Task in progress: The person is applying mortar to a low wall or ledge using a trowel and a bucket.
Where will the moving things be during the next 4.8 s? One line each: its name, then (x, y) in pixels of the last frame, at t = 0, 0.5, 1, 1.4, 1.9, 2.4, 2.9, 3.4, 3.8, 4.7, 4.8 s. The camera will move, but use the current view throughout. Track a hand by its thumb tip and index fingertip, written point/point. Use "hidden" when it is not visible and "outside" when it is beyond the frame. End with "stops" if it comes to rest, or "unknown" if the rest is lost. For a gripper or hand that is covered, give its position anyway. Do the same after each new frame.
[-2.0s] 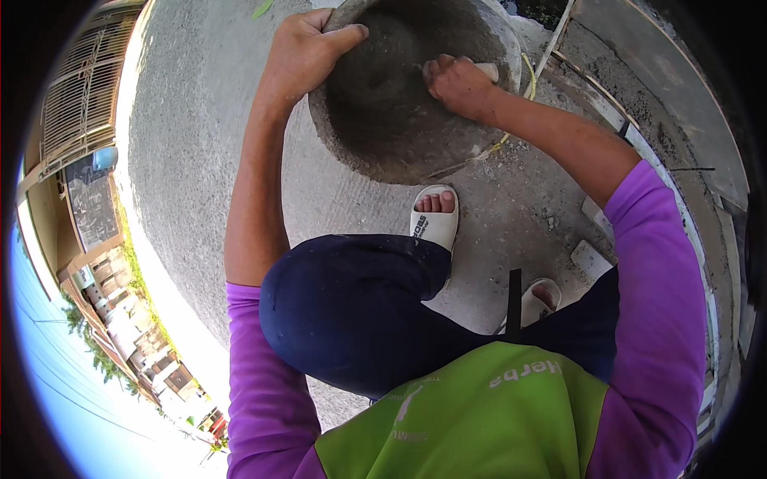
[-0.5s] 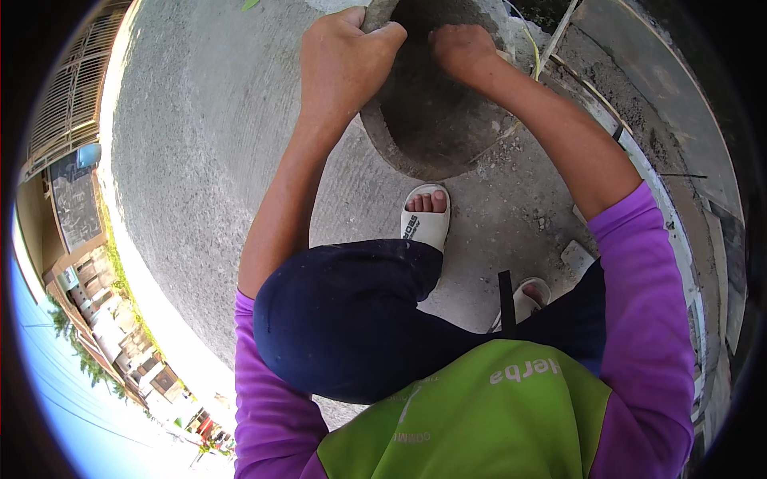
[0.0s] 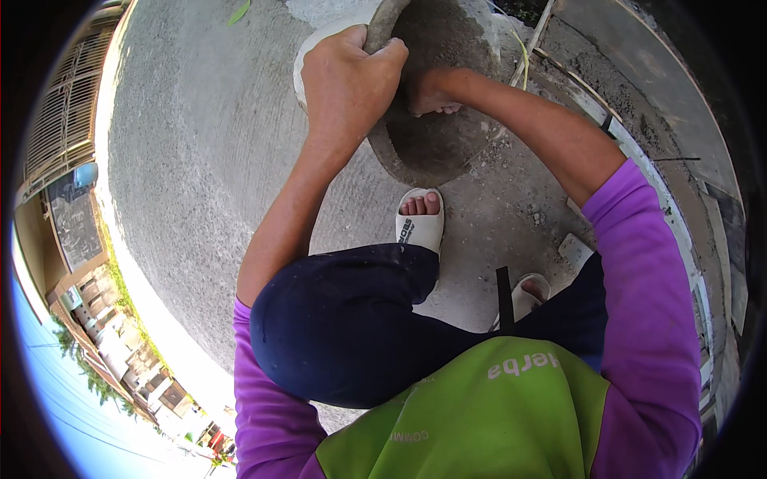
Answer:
mortar-crusted bucket: (425, 86) (387, 70) (314, 106) (380, 80) stops
wooden-handled trowel: (417, 63) (410, 92) (689, 69) (683, 135) (667, 132) (652, 126) (638, 113) (614, 76) (595, 65) (597, 58) (596, 58)
left hand: (395, 44)/(368, 61) (277, 72)/(278, 75) (229, 159)/(236, 152) (171, 163)/(168, 177) (726, 268)/(582, 18) (671, 278)/(670, 210) (656, 286)/(590, 189) (639, 315)/(585, 211) (646, 314)/(592, 214) (618, 306)/(572, 219) (616, 307)/(570, 220)
right hand: (423, 105)/(428, 103) (438, 113)/(440, 116) (719, 122)/(720, 117) (694, 158)/(693, 160) (678, 147)/(676, 155) (658, 136)/(663, 145) (650, 124)/(650, 124) (629, 86)/(633, 91) (612, 76)/(617, 81) (603, 61)/(615, 79) (603, 65)/(616, 83)

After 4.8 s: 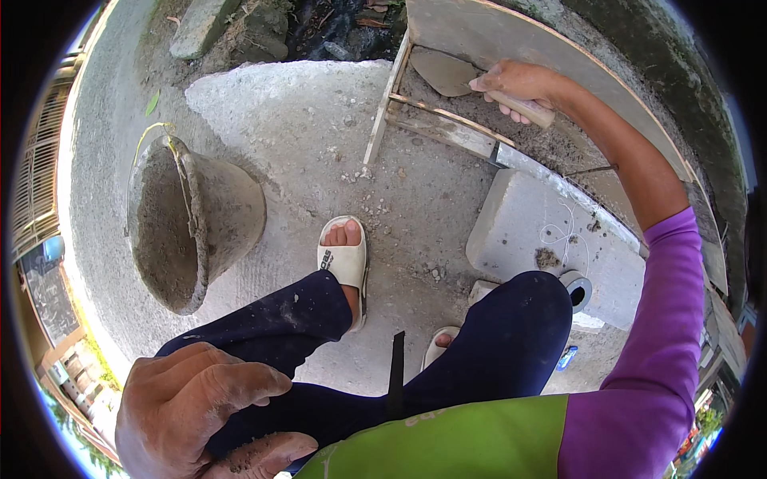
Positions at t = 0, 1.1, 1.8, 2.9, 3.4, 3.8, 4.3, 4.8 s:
wooden-handled trowel: (464, 80) (487, 101) (535, 113) (497, 99) (528, 121) (502, 101) (517, 120) (555, 135)
left hand: (337, 458)/(263, 389) (331, 459)/(264, 390) (372, 473)/(293, 395) (413, 461)/(327, 389) (402, 442)/(309, 375) (430, 458)/(337, 394) (399, 444)/(331, 385) (404, 444)/(339, 381)
right hand: (473, 85)/(497, 99) (499, 108)/(519, 119) (545, 123)/(558, 138) (513, 107)/(525, 114) (546, 130)/(557, 137) (521, 111)/(530, 112) (533, 134)/(546, 140) (576, 152)/(579, 159)

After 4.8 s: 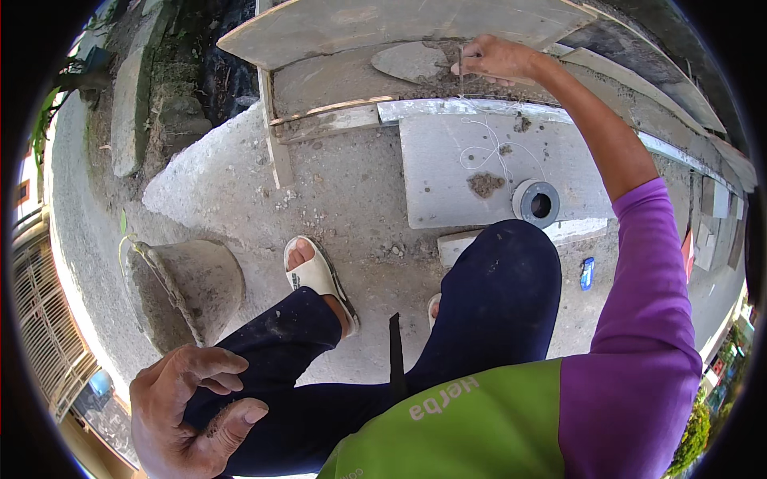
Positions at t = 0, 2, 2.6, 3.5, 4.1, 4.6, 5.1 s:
wooden-handled trowel: (436, 65) (490, 73) (470, 55) (463, 64) (569, 92) (559, 82) (593, 100)
left hand: (272, 410)/(226, 364) (271, 404)/(230, 361) (281, 396)/(242, 360) (295, 373)/(255, 343) (277, 363)/(239, 339) (280, 340)/(247, 324) (280, 349)/(247, 331)
right hand: (463, 68)/(477, 71) (504, 73)/(517, 79) (497, 63)/(512, 73) (483, 65)/(497, 70) (586, 100)/(594, 108) (570, 87)/(580, 100) (607, 103)/(616, 114)

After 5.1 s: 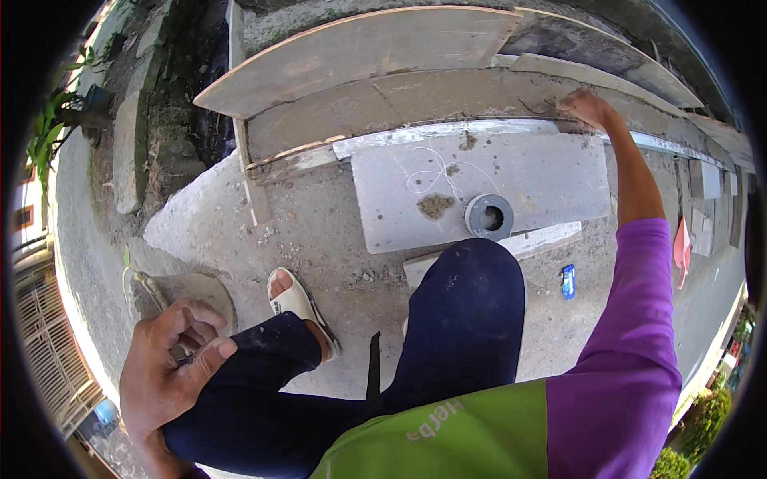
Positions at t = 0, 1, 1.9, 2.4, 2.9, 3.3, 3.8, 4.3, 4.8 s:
wooden-handled trowel: (548, 103) (347, 91) (481, 107) (500, 153) (443, 108) (444, 112) (534, 113) (411, 103) (542, 108)
left hand: (230, 347)/(207, 333) (255, 428)/(224, 387) (299, 349)/(279, 328) (448, 364)/(421, 350) (522, 317)/(487, 311) (568, 324)/(543, 320) (559, 323)/(534, 318) (553, 323)/(528, 319) (545, 330)/(521, 327)
right hand: (562, 103)/(573, 112) (365, 88)/(391, 86) (513, 118)/(512, 111) (523, 169)/(530, 173) (465, 107)/(476, 105) (463, 113)/(464, 100) (553, 115)/(555, 111) (442, 106)/(451, 108) (563, 113)/(565, 114)

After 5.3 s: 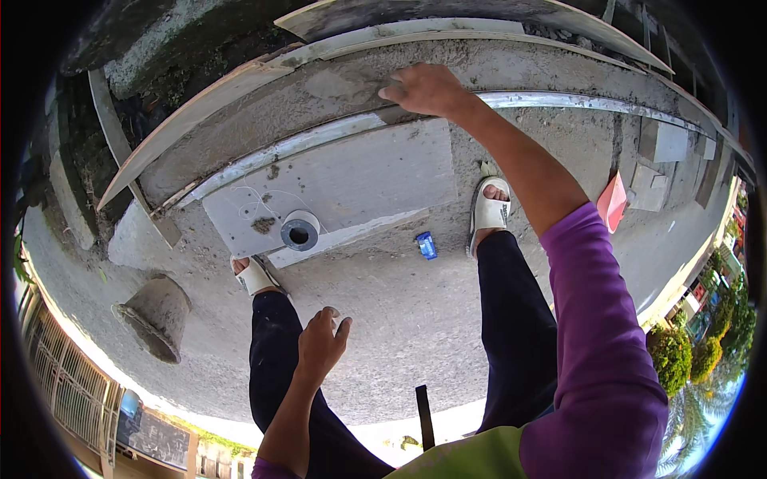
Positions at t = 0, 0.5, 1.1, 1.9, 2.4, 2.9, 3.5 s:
wooden-handled trowel: (362, 86) (529, 68) (294, 111) (493, 76) (575, 83) (543, 73) (621, 122)
left hand: (349, 321)/(336, 316) (361, 310)/(347, 307) (362, 312)/(349, 309) (382, 312)/(369, 309) (422, 341)/(409, 339) (420, 337)/(410, 340) (467, 372)/(452, 367)
right hand: (398, 90)/(413, 82) (548, 88)/(549, 84) (316, 107)/(325, 91) (515, 88)/(514, 76) (590, 99)/(589, 96) (561, 83)/(559, 81) (635, 141)/(633, 141)

